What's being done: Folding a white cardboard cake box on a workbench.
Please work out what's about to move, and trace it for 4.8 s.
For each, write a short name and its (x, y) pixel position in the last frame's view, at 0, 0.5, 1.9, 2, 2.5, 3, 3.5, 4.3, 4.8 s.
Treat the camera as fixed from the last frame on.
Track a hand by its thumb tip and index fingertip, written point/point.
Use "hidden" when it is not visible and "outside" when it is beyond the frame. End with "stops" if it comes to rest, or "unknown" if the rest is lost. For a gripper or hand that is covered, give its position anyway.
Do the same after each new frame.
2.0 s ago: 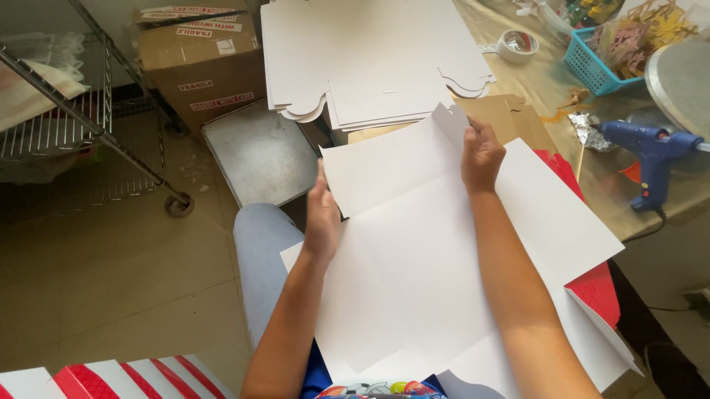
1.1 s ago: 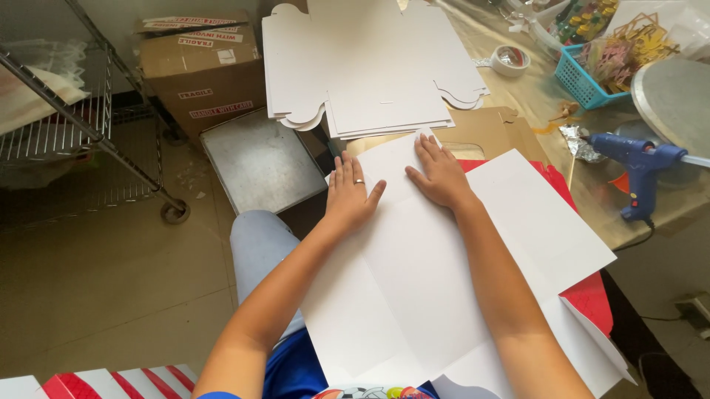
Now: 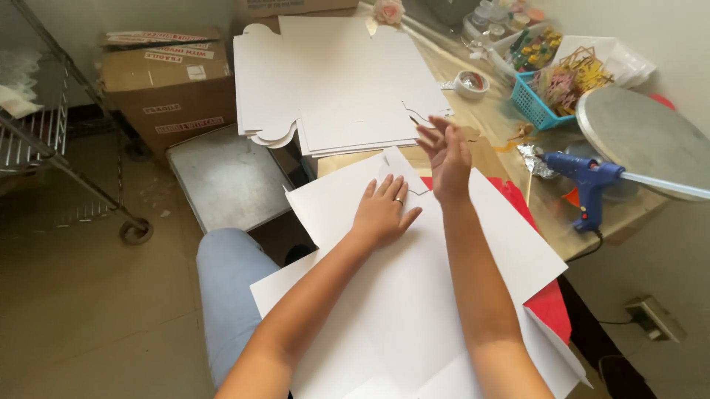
right hand: (454, 125)/(437, 119) (435, 135)/(432, 155) (490, 105)/(476, 133) (453, 122)/(447, 146) (435, 144)/(429, 168) (410, 147)/(407, 169) (405, 150)/(404, 171) (401, 152)/(400, 172) (399, 153)/(399, 173)

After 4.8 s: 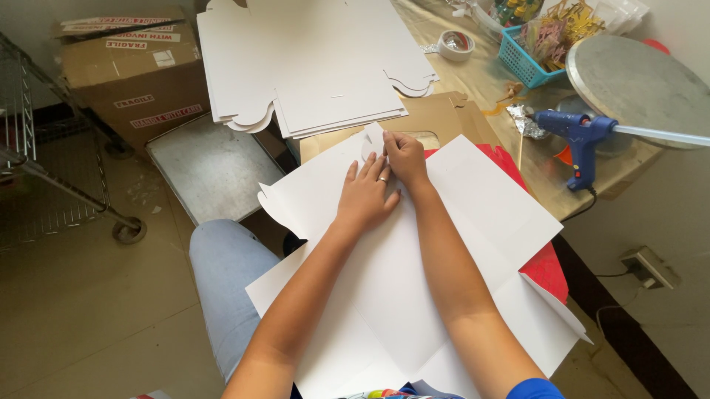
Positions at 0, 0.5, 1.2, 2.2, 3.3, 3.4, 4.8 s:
white cardboard cake box blank: (395, 275) (395, 275) (395, 275) (404, 273) (411, 215) (415, 188) (455, 236)
left hand: (396, 194)/(386, 162) (396, 193)/(385, 164) (395, 190)/(386, 161) (376, 196)/(371, 154) (306, 240)/(288, 254) (313, 232)/(306, 238) (366, 192)/(356, 163)
right hand: (386, 132)/(387, 153) (385, 133)/(384, 152) (389, 130)/(388, 149) (383, 186)/(400, 157) (418, 55)/(419, 62) (424, 28)/(420, 30) (387, 179)/(369, 170)

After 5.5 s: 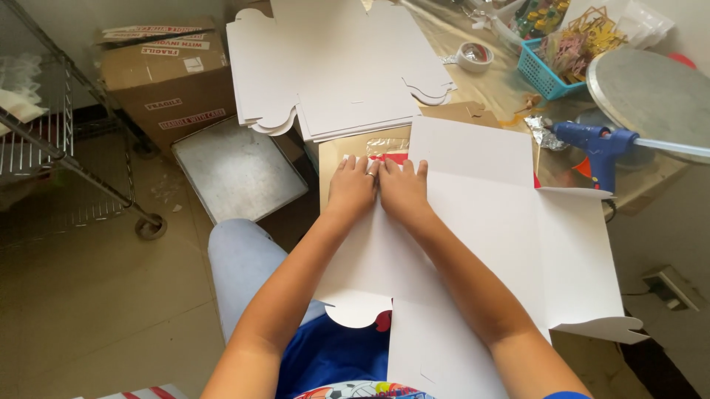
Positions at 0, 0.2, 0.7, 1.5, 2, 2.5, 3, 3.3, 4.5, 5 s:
left hand: (374, 180)/(374, 160) (377, 183)/(371, 160) (379, 166)/(372, 162) (347, 168)/(338, 144) (329, 247)/(318, 241) (329, 302)/(327, 295) (391, 302)/(390, 301) (380, 268)/(378, 271) (354, 316)/(363, 277) (345, 323)/(359, 277)
right hand: (388, 185)/(382, 166) (383, 184)/(388, 158) (377, 179)/(387, 162) (377, 175)/(388, 154) (406, 151)/(419, 140) (402, 163)/(413, 142) stops

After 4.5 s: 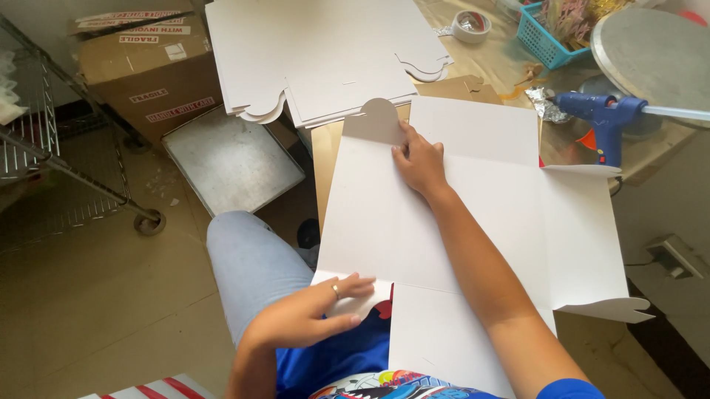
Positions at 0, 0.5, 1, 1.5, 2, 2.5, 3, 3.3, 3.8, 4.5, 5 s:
white cardboard cake box blank: (468, 225) (471, 225) (471, 226) (471, 225) (471, 224) (471, 225) (457, 223) (454, 215) (442, 201) (398, 193) (399, 190)
left hand: (354, 309)/(361, 268) (345, 317)/(357, 269) (334, 294)/(321, 244) (346, 289)/(332, 247) (336, 264)/(325, 243) (331, 258)/(311, 240) (332, 285)/(332, 276) (326, 263)/(320, 257) (317, 283)/(318, 276) (323, 238)/(310, 221) (314, 231)/(294, 214)
right hand: (396, 150)/(400, 123) (396, 151)/(402, 123) (396, 151)/(402, 124) (396, 151)/(401, 125) (395, 152)/(399, 124) (394, 151)/(399, 124) (435, 293)/(413, 218) (483, 390)/(475, 321) (536, 251)/(532, 247) (451, 259)/(448, 248) (450, 269)/(440, 254)

